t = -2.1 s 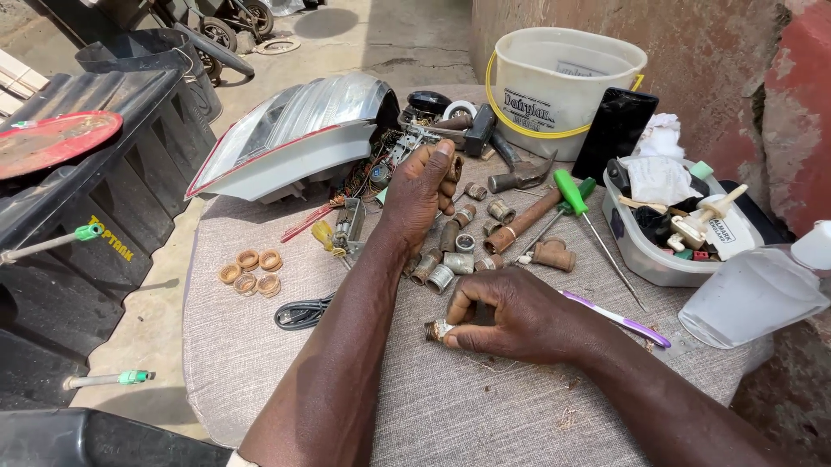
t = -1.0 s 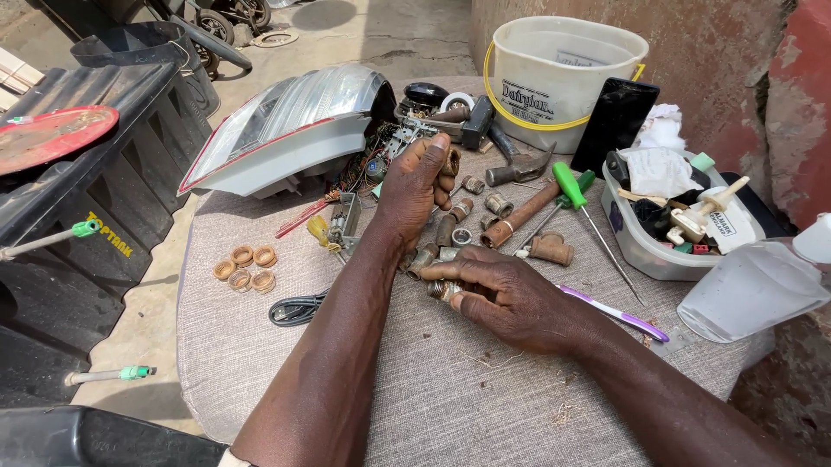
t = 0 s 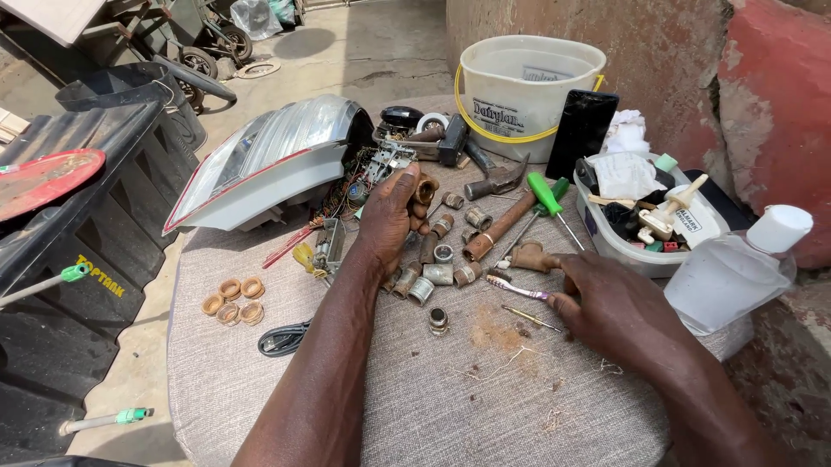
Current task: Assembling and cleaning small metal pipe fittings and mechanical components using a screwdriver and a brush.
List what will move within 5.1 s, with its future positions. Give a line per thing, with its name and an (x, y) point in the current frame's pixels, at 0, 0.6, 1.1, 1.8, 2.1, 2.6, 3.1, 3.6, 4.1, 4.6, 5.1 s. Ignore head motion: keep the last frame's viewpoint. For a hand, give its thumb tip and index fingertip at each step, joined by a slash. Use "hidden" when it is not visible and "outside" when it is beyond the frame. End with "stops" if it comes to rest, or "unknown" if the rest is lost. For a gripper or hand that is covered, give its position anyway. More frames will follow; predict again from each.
purple and white toothbrush: (543, 296) (481, 214) (454, 199) (490, 217) (479, 214) (486, 214) (497, 210) (483, 223) (482, 223) (500, 208) (492, 214)
rusty threaded ring nut: (425, 191) (429, 193) (415, 194) (441, 207) (434, 202) (432, 205) (431, 207) (435, 209) (433, 207) (458, 197) (426, 204)
left hand: (414, 166)/(433, 181) (419, 169)/(438, 188) (416, 163)/(419, 199) (447, 194)/(448, 203) (435, 190)/(437, 204) (433, 196)/(440, 193) (420, 189)/(438, 195) (436, 195)/(446, 202) (438, 205)/(442, 191) (424, 202)/(434, 182) (426, 204)/(434, 186)
right hand: (548, 299)/(552, 272) (503, 215)/(498, 210) (468, 207)/(475, 203) (498, 217)/(498, 219) (486, 222)/(487, 220) (496, 214)/(496, 217) (500, 210)/(499, 205) (484, 223)/(486, 234) (486, 223)/(479, 235) (509, 204)/(503, 216) (494, 216)/(493, 212)

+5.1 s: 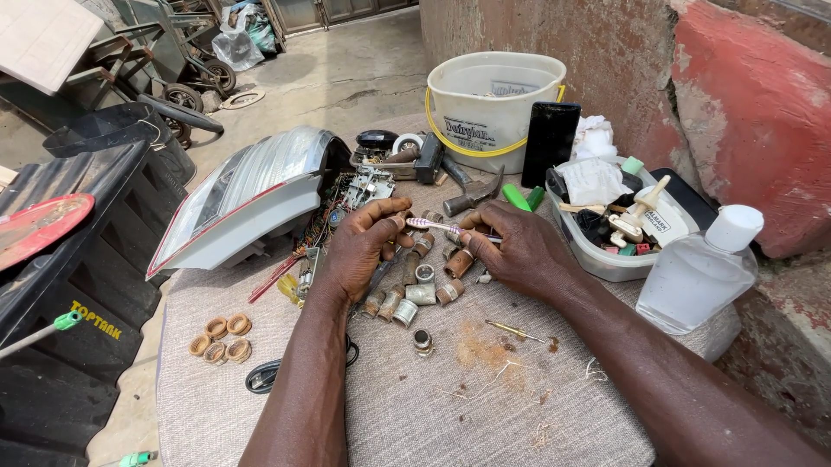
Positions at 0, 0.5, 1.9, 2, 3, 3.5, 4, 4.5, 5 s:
right hand: (465, 229)/(464, 225) (474, 233)/(478, 245) (468, 224)/(470, 241) (465, 233)/(469, 233) (477, 225)/(477, 229) (468, 230)/(471, 236) (465, 231)/(468, 241) (465, 227)/(463, 227) (474, 227)/(479, 242)

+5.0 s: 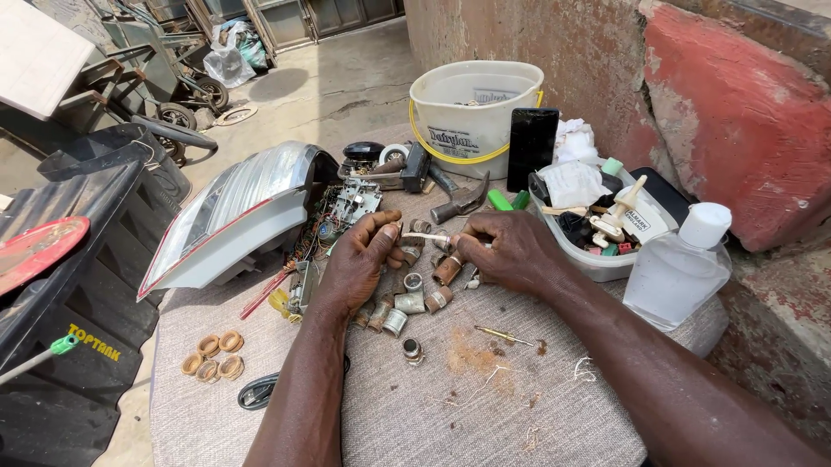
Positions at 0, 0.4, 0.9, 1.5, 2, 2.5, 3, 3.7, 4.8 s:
purple and white toothbrush: (444, 239) (439, 239) (446, 237) (446, 239) (449, 233) (444, 240) (442, 267) (437, 283) (406, 321)
rusty threaded ring nut: (395, 233) (401, 232) (403, 232) (404, 237) (395, 236) (401, 237) (407, 281) hidden hidden
left hand: (389, 227)/(398, 216) (402, 229)/(407, 217) (401, 237)/(411, 217) (401, 242)/(411, 222) (391, 238)/(401, 216) (401, 235)/(408, 220) (385, 234)/(396, 206) (382, 245)/(393, 202) (407, 273)/(421, 249)
right hand: (458, 234)/(464, 249) (446, 238)/(453, 251) (453, 236)/(456, 239) (452, 240)/(457, 240) (456, 235)/(464, 242) (449, 241)/(455, 243) (442, 260)/(462, 273) (442, 281)/(452, 280) (446, 242)/(442, 218)

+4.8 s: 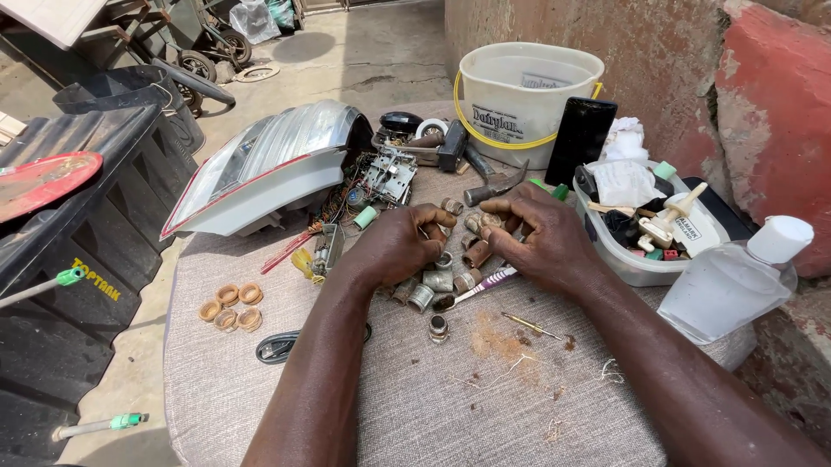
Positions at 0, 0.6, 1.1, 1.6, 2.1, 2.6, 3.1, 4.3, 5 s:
rusty threaded ring nut: hidden hidden (438, 262) (432, 268) (435, 270) (477, 220) (476, 223) (477, 222) (442, 186)
left hand: (437, 252)/(453, 230) (416, 236)/(446, 225) (414, 234)/(442, 218) (411, 230)/(437, 216) (411, 234)/(438, 218) (448, 226)/(466, 210) (475, 241)/(480, 207) (483, 234)/(482, 197) (455, 204)/(447, 170)
right hand: (484, 225)/(481, 200) (442, 260)/(434, 238) (437, 266)/(429, 246) (431, 273)/(422, 252) (430, 275)/(424, 257) (492, 209)/(471, 203) (486, 210)/(481, 214) (496, 207)/(488, 214) (438, 346)/(436, 315)

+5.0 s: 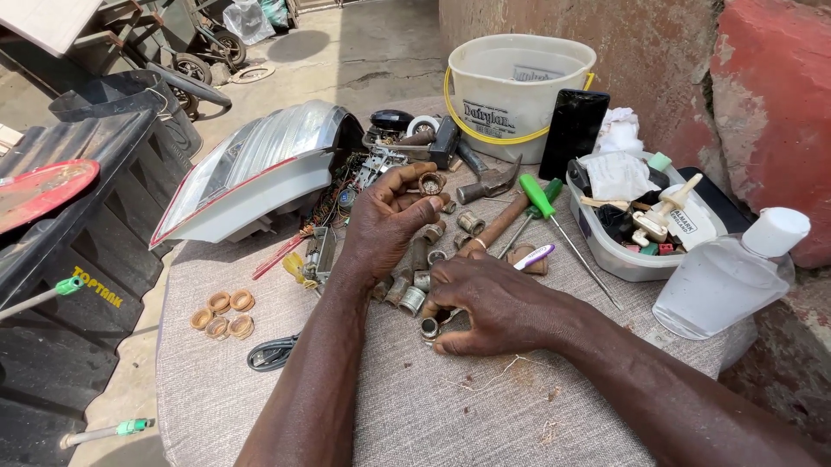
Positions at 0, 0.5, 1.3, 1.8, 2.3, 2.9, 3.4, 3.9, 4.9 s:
threaded metal fitting with white tape: (430, 330) (464, 240) (438, 235) (418, 268) (429, 258) (483, 194) (485, 193) (475, 204) (475, 213)
rusty threaded ring nut: (431, 184) (424, 189) (440, 182) (427, 176) (431, 178) (443, 184) (449, 203) (453, 208) (457, 208)
left hand: (444, 202)/(436, 167) (438, 199)/(427, 176) (444, 176)/(449, 178) (426, 172)/(435, 177) (428, 174)/(439, 181) (449, 190)/(447, 163) (441, 202)/(450, 186) (443, 203)/(453, 196) (454, 201)/(461, 210)
right hand: (431, 347)/(429, 315) (465, 254)/(466, 234) (440, 242)/(449, 221) (426, 268)/(420, 251) (447, 241)/(432, 250) (496, 203)/(498, 185) (503, 202)/(503, 176) (482, 211)/(485, 186) (502, 188)/(497, 226)

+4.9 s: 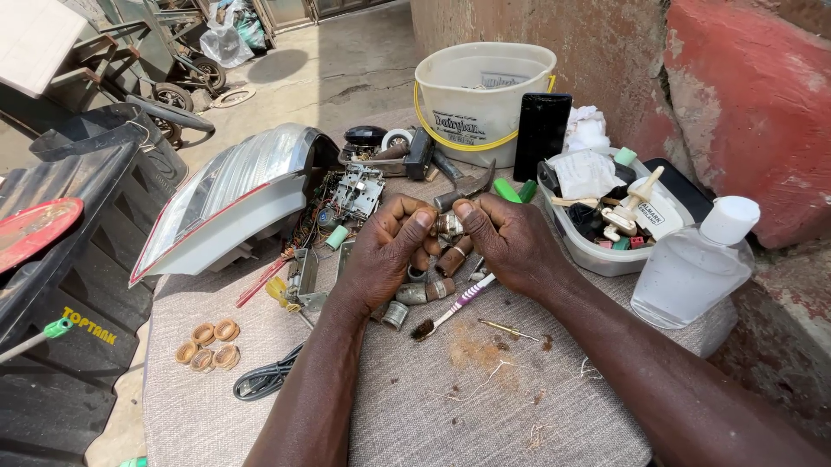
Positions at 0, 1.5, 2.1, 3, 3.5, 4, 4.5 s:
left hand: (426, 212)/(435, 221) (413, 201)/(425, 221) (421, 207)/(434, 216) (415, 204)/(425, 209) (419, 201)/(427, 210) (422, 206)/(430, 200) (420, 208)/(430, 201)
right hand: (472, 197)/(471, 233) (448, 228)/(451, 212) (462, 199)/(467, 233) (455, 217)/(447, 197) (460, 212)/(452, 206) (457, 207)/(453, 206) (457, 219)/(458, 217)

